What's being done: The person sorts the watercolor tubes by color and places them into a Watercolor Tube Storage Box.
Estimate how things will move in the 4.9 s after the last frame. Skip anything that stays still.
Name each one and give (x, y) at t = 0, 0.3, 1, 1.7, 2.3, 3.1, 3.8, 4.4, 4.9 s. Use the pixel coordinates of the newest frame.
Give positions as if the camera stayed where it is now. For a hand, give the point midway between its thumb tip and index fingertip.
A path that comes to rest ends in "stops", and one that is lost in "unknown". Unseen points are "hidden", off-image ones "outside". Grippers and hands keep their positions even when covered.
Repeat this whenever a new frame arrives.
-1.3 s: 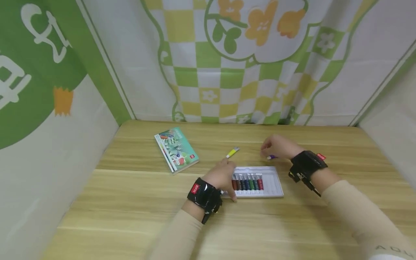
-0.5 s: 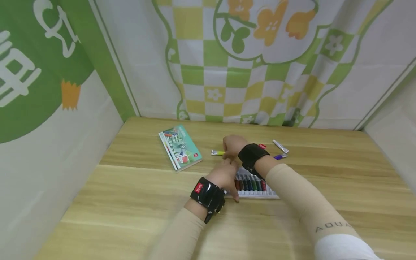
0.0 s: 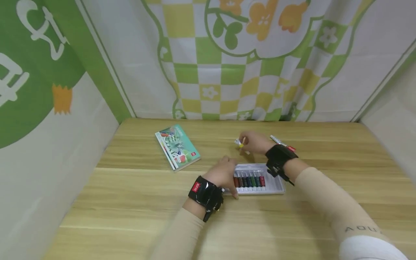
yellow paint tube: (240, 144) (268, 165) (266, 178) stops
right hand: (235, 149) (257, 167) (257, 176) (259, 173) (257, 172) (258, 178) (259, 177) (257, 168) (261, 147)

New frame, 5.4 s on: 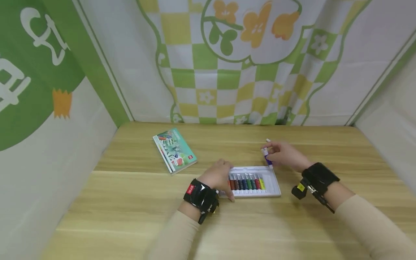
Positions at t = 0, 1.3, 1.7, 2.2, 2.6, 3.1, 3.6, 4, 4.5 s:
purple paint tube: (268, 159) (267, 183) stops
white paint tube: (268, 141) (268, 141) (268, 141) (268, 141) (268, 141) (271, 142) (284, 151) (275, 153) (270, 167)
right hand: (257, 154) (258, 175) (259, 183) (260, 183) (266, 156) (262, 144) (279, 153) (271, 152) (261, 159)

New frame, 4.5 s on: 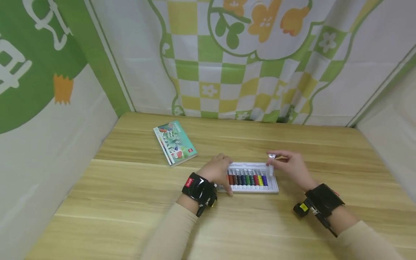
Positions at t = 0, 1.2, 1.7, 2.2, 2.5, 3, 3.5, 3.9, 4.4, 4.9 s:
white paint tube: (271, 165) (271, 177) stops
right hand: (261, 157) (261, 175) (260, 175) (262, 176) (261, 176) (264, 179) (261, 173) stops

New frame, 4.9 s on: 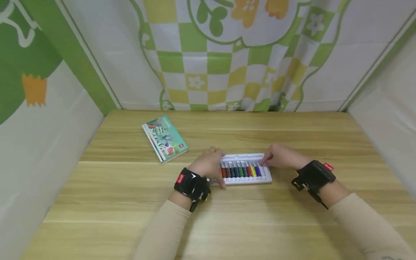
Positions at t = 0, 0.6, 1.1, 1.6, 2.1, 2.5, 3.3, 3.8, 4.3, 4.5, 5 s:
yellow paint tube: (254, 171) (254, 171) (254, 171) (251, 173) (247, 159) (246, 157) (246, 157) (251, 165) (279, 192) (279, 192) (276, 191)
purple paint tube: (258, 171) (258, 171) (258, 171) (254, 177) (248, 163) (247, 161) (247, 161) (253, 168) (282, 196) stops
white paint tube: (263, 170) (262, 172) (262, 172) (258, 180) (249, 167) (248, 164) (248, 165) (254, 172) (286, 199) stops
white paint tube tray: (240, 169) (240, 169) (240, 169) (245, 164) (250, 150) (249, 148) (249, 148) (252, 155) (270, 181) (271, 181) (267, 180)
teal illustrated box sleeve: (165, 139) (165, 139) (165, 139) (165, 139) (165, 139) (165, 139) (166, 141) (187, 140) (196, 143) (201, 140) (224, 144)
left hand: (219, 170) (219, 169) (219, 169) (208, 150) (231, 147) (229, 142) (179, 130) (186, 137) (205, 148) (207, 148) (231, 156)
right hand: (255, 164) (254, 157) (244, 157) (256, 160) (255, 153) (253, 154) (252, 154) (258, 160) (276, 175) stops

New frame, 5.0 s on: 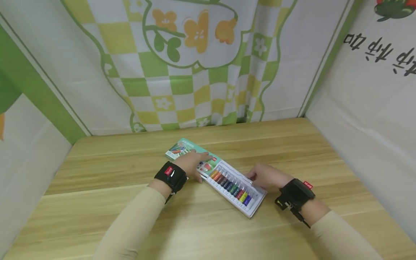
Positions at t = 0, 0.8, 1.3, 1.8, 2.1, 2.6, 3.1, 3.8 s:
yellow paint tube: (244, 196) (233, 188) (228, 187) hidden hidden hidden hidden hidden
purple paint tube: (248, 200) (237, 190) (231, 190) hidden hidden hidden hidden hidden
white paint tube: (252, 203) (242, 193) (236, 192) hidden hidden hidden hidden hidden
white paint tube tray: (236, 188) (226, 180) (221, 180) (216, 187) hidden hidden hidden hidden
teal illustrated box sleeve: (193, 157) (192, 158) (193, 158) (199, 168) (196, 168) (198, 170) (205, 175) (208, 171)
left hand: (202, 168) (196, 163) (176, 146) (180, 154) (180, 155) (178, 159) (181, 173) (179, 165)
right hand: (242, 182) (235, 173) (233, 182) (214, 171) (209, 171) (213, 170) (221, 171) (224, 163)

